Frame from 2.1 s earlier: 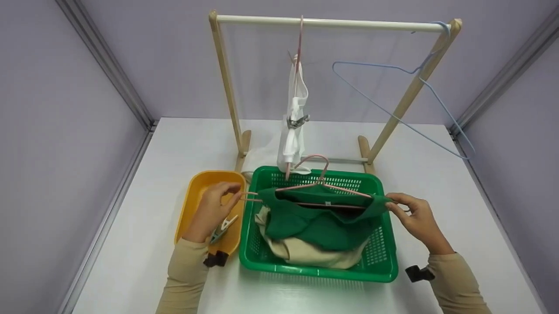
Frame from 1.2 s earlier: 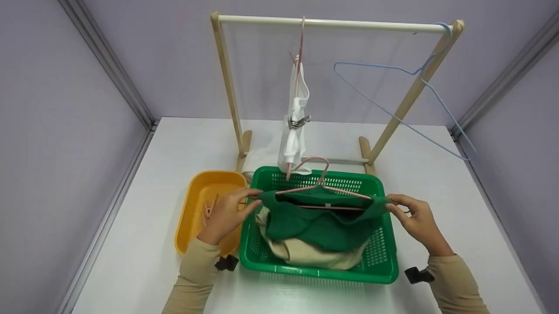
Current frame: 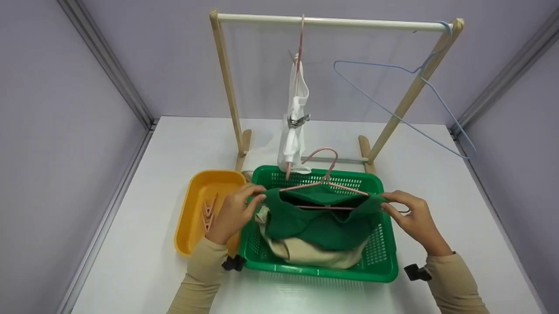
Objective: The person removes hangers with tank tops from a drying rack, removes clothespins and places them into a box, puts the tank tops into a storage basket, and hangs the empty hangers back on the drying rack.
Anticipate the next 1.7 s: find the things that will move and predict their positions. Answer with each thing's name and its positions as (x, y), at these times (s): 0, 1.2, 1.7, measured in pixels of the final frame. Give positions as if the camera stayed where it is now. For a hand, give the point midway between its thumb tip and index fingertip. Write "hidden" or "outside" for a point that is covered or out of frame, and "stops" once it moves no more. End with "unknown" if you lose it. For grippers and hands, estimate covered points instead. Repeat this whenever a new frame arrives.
pink wire hanger: (327, 185) (322, 184) (314, 181)
right hand: (379, 200) (383, 198) (392, 196)

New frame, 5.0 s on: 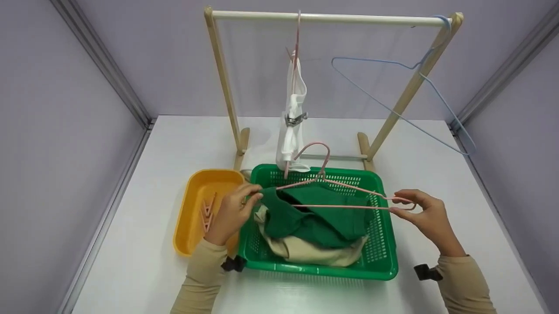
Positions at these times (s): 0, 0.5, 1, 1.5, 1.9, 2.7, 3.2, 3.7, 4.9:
pink wire hanger: (322, 182) (325, 184) (325, 184) (328, 185) (335, 184) (353, 178) (368, 176) (387, 167) (456, 97)
left hand: (264, 191) (266, 193) (266, 192) (264, 192) (260, 189) (254, 189) (250, 194) (254, 200) (250, 197)
right hand: (392, 200) (386, 201) (383, 204) (387, 204) (395, 205) (414, 204) (427, 203) (435, 200) (473, 171)

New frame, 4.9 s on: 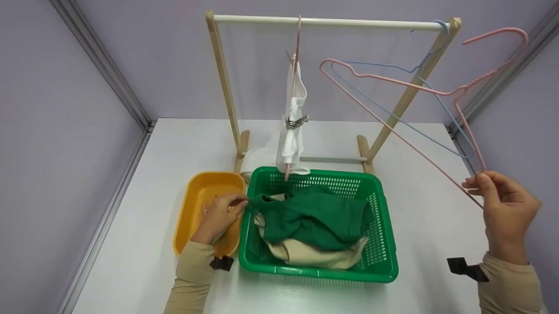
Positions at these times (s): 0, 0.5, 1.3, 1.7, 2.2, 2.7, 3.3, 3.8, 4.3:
pink wire hanger: (454, 100) (414, 89) (397, 70) (384, 76) stops
right hand: (472, 173) (450, 155) (429, 130) (420, 132) (421, 134) (426, 137) (424, 136) (403, 141) (379, 147)

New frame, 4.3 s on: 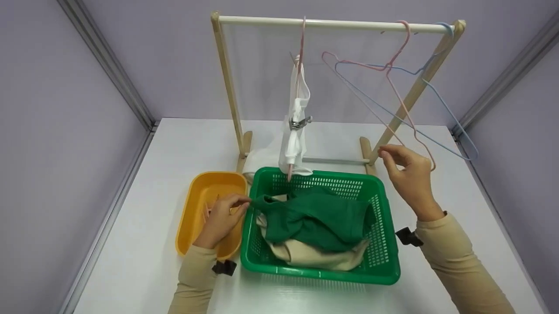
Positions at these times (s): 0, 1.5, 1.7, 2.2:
right hand: (382, 149) (321, 156) (313, 156) (299, 146)

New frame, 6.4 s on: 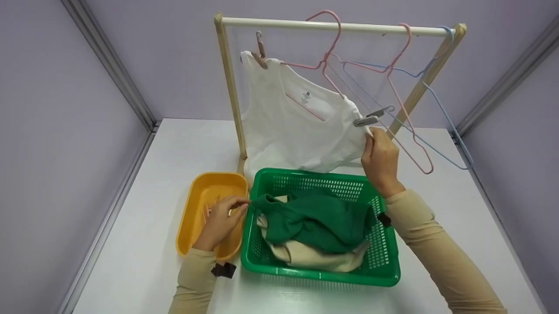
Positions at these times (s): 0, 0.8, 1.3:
pink wire hanger: (321, 72) (340, 86) (348, 87)
gray clothespin: (369, 119) (389, 130) (398, 132)
dusty pink clothespin: (260, 54) (267, 65) (264, 61)
left hand: (251, 202) (249, 198) (246, 191)
right hand: (367, 133) (384, 141) (391, 142)

